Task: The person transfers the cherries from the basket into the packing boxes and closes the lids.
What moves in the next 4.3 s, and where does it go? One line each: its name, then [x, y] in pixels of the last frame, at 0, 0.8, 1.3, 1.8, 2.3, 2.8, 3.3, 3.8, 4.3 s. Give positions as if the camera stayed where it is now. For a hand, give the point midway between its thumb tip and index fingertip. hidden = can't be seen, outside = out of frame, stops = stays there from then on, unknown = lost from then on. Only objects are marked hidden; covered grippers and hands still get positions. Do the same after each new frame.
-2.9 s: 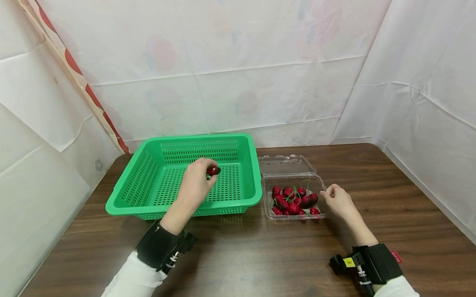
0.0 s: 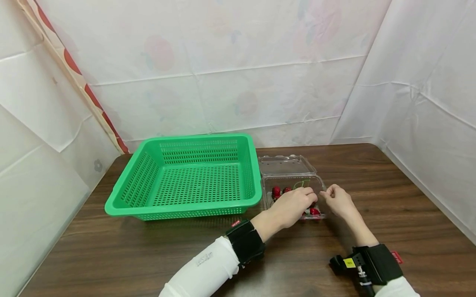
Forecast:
clear plastic clamshell box of cherries: [293, 191] [293, 191] [293, 191] [293, 191] [294, 196] [296, 202] [299, 209] [299, 213] [300, 215]
left hand: [307, 206] [305, 209] [304, 210] [303, 210] [286, 217] [268, 225] [269, 231] stops
right hand: [320, 195] [319, 195] [319, 195] [320, 195] [320, 198] [322, 205] [325, 211] [326, 217] [329, 220]

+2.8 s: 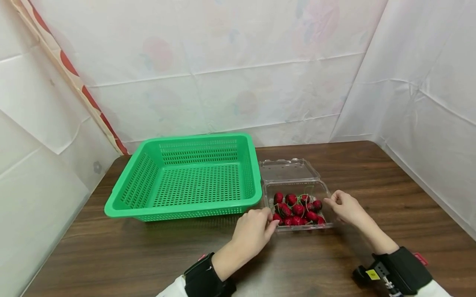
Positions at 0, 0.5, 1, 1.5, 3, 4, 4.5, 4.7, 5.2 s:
clear plastic clamshell box of cherries: [296, 201] [299, 208] [300, 211] [301, 214] [302, 214] stops
right hand: [323, 203] [326, 210] [326, 215] [329, 219] [311, 177] [315, 167] [322, 168] [326, 171] [332, 185]

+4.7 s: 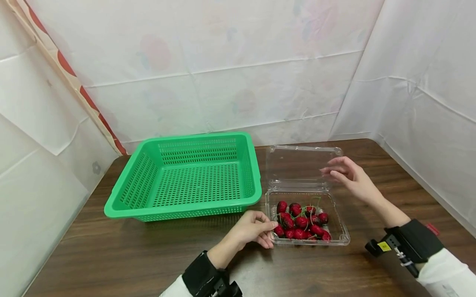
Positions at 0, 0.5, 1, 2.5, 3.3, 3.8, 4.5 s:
right hand: [325, 169] [331, 183] [334, 196] [329, 208] [344, 227] [344, 230] [342, 233]

